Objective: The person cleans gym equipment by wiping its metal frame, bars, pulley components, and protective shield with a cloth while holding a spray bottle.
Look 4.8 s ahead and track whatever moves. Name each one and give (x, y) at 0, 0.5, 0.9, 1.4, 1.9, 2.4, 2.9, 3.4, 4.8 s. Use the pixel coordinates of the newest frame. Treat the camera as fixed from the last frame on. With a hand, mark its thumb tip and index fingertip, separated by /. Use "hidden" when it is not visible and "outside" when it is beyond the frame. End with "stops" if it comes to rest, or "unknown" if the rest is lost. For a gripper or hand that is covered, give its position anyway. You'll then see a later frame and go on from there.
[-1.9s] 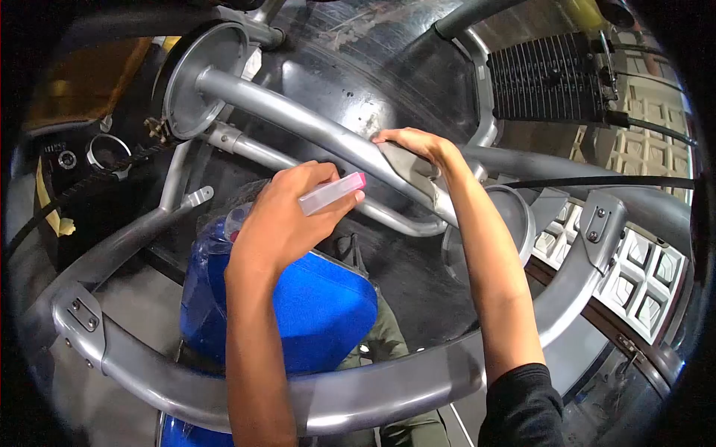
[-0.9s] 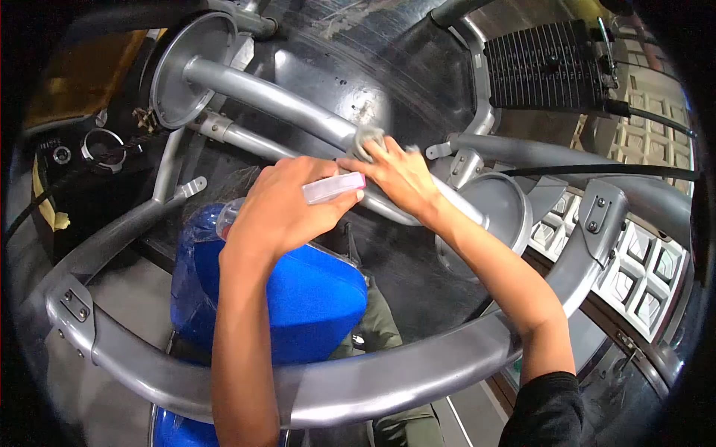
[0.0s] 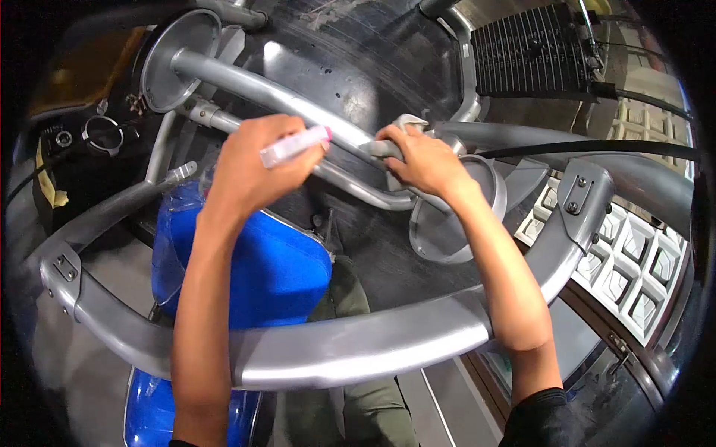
clear spray bottle with pink nozzle: (280, 154) (314, 114) (276, 149) (288, 163) (277, 171) (255, 191) (271, 189) (284, 189) (328, 199)
grey cleaning cloth: (396, 143) (389, 150) (382, 117) (368, 122) (373, 118) (378, 115) (380, 136) (391, 136) (441, 184)
left hand: (317, 150)/(296, 156) (349, 98)/(334, 110) (335, 118)/(318, 123) (349, 146)/(335, 143) (330, 137)/(319, 136) (337, 152)/(310, 137) (345, 162)/(336, 150) (361, 174)/(338, 159) (390, 200)/(371, 199)
right hand: (391, 162)/(384, 138) (391, 170)/(386, 148) (355, 127)/(354, 109) (357, 122)/(358, 118) (344, 144)/(331, 139) (372, 151)/(358, 130) (370, 134)/(371, 118) (383, 142)/(382, 129) (432, 177)/(442, 181)

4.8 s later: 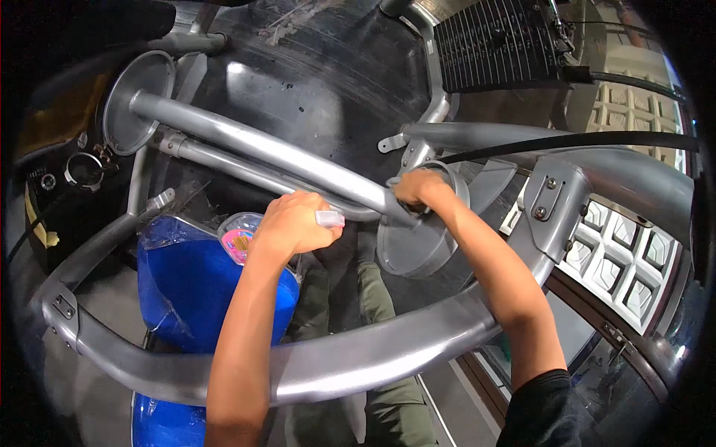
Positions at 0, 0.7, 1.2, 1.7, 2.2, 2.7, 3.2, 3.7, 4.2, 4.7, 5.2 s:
clear spray bottle with pink nozzle: (277, 230) (291, 231) (318, 230) (342, 231) (334, 231) (326, 229) (338, 230) (334, 229) (318, 226) (348, 233) (358, 242)
grey cleaning cloth: (403, 194) (398, 174) (415, 197) (448, 175) (419, 173) (425, 224) (399, 174) (398, 262) (441, 225) (487, 182) (454, 240)
left hand: (337, 225)/(320, 225) (350, 237)/(334, 232) (372, 234)/(352, 231) (382, 232)/(360, 229) (374, 235)/(358, 230) (372, 232)/(352, 229) (379, 239)/(358, 233) (376, 237)/(359, 231) (371, 237)/(355, 225) (390, 249)/(369, 239) (391, 256)/(380, 245)
right hand: (392, 189)/(405, 191) (402, 195)/(390, 184) (429, 219)/(414, 211) (430, 204)/(422, 198) (429, 208)/(423, 198) (420, 216)/(416, 208) (402, 187)/(400, 186) (405, 256)/(405, 250) (378, 256)/(374, 249) (476, 211)/(481, 186) (457, 266)/(435, 244)

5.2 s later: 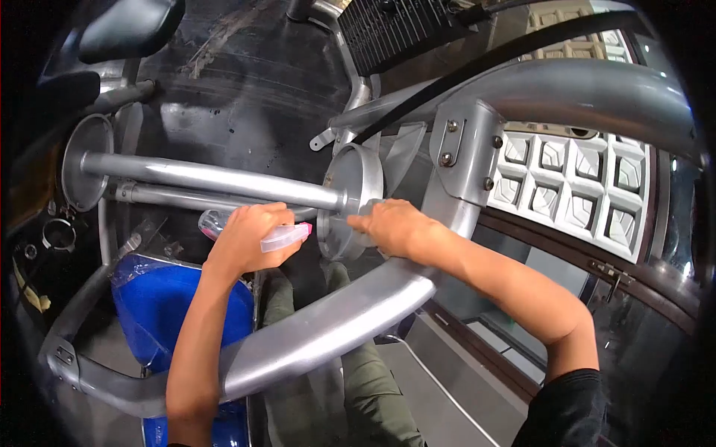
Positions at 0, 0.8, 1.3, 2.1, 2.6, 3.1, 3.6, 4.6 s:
clear spray bottle with pink nozzle: (263, 235) (269, 239) (269, 238) (271, 241) (286, 264) outside (610, 428) (650, 309)
grey cleaning cloth: (371, 212) (378, 160) (384, 178) (361, 220) (469, 291) (556, 423) (595, 371) (640, 275)
left hand: (298, 241)/(285, 233) (302, 248)/(289, 236) (302, 248)/(288, 236) (309, 247)/(294, 240) (330, 250)/(303, 254) outside (624, 405)/(624, 402) (660, 286)/(657, 291)
right hand: (380, 237)/(353, 221) (368, 152)/(369, 136) (380, 208)/(366, 178) (343, 253)/(341, 255) (474, 290)/(474, 238) (578, 415)/(588, 376) (601, 373)/(609, 347) (644, 271)/(646, 259)

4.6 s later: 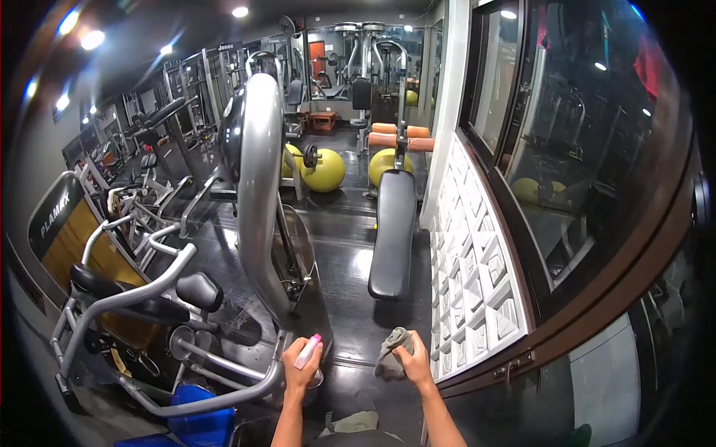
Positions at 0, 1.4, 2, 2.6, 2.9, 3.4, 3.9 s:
clear spray bottle with pink nozzle: (309, 360) (308, 337) (292, 332) (287, 327) (283, 329) stops
grey cleaning cloth: (393, 354) (360, 298) (345, 301) (308, 309) (309, 325) stops
left hand: (319, 345)/(314, 348) (308, 317)/(306, 325) (296, 319)/(292, 320) stops
right hand: (394, 349)/(397, 339) (351, 295)/(348, 289) (341, 297)/(338, 291) (305, 309)/(307, 302) (307, 322)/(309, 317) (297, 321)/(302, 322) (307, 317)/(310, 317)

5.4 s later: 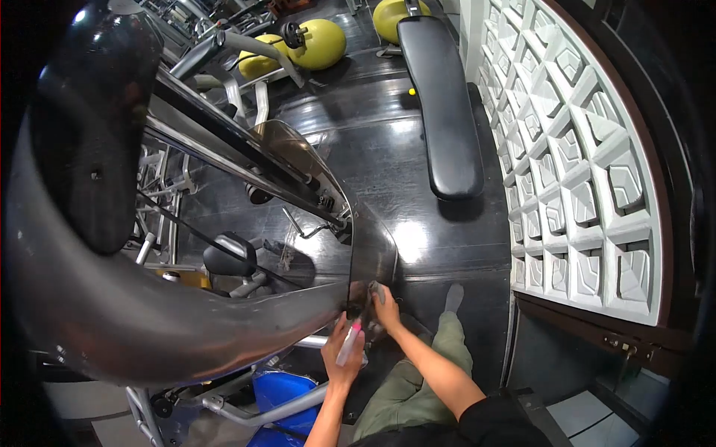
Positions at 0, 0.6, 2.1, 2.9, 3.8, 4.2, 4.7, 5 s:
clear spray bottle with pink nozzle: (350, 349) (376, 333) (385, 309) (384, 310) (382, 315) (382, 313) (385, 306) (385, 301)
grey cleaning cloth: (377, 295) (382, 295) (392, 274) (372, 251) (376, 237) (382, 240) (385, 241) (386, 271)
left hand: (360, 331)/(351, 317) (384, 320)/(385, 328) (381, 301)/(383, 305) (373, 306)/(378, 309) (378, 311)/(382, 313) (379, 308)/(379, 310) (383, 302)/(382, 304) (385, 295)/(384, 299)
right hand: (373, 293)/(378, 283) (380, 290)/(385, 283) (389, 268)/(390, 261) (367, 272)/(363, 253) (367, 255)/(368, 238) (379, 242)/(380, 231) (383, 240)/(384, 232) (384, 267)/(386, 258)

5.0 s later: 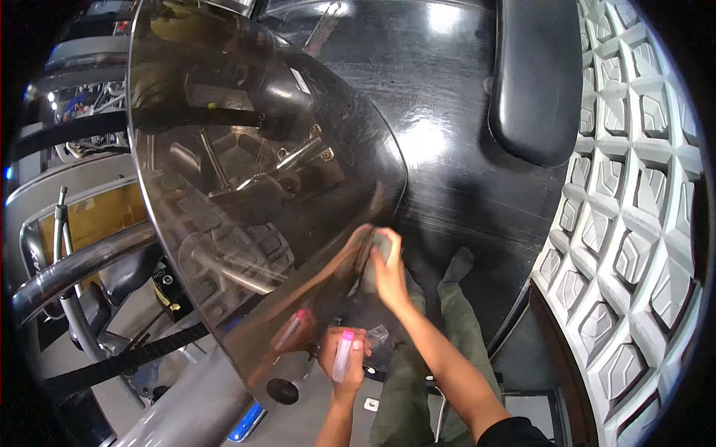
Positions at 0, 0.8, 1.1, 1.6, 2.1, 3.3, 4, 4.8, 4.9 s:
clear spray bottle with pink nozzle: (354, 348) (370, 328) (378, 329) (374, 347) (354, 385) (351, 387) (366, 340) (388, 272) (393, 264)
grey cleaning cloth: (377, 257) (397, 200) (390, 219) (428, 255) (327, 181) (266, 180) (352, 229) (372, 149) (378, 176)
left hand: (357, 340)/(356, 338) (375, 312)/(376, 316) (378, 311)/(380, 315) (342, 329)/(356, 321) (311, 376)/(331, 357) (331, 380)/(342, 366) (363, 329)/(367, 323) (391, 256)/(394, 263) (392, 246)/(397, 254)
right hand: (374, 249)/(382, 231) (396, 188)/(403, 178) (381, 223)/(387, 202) (428, 256)/(432, 230) (325, 219)/(320, 154) (262, 229)/(229, 168) (348, 261)/(335, 219) (366, 159)/(363, 141) (373, 187)/(368, 166)

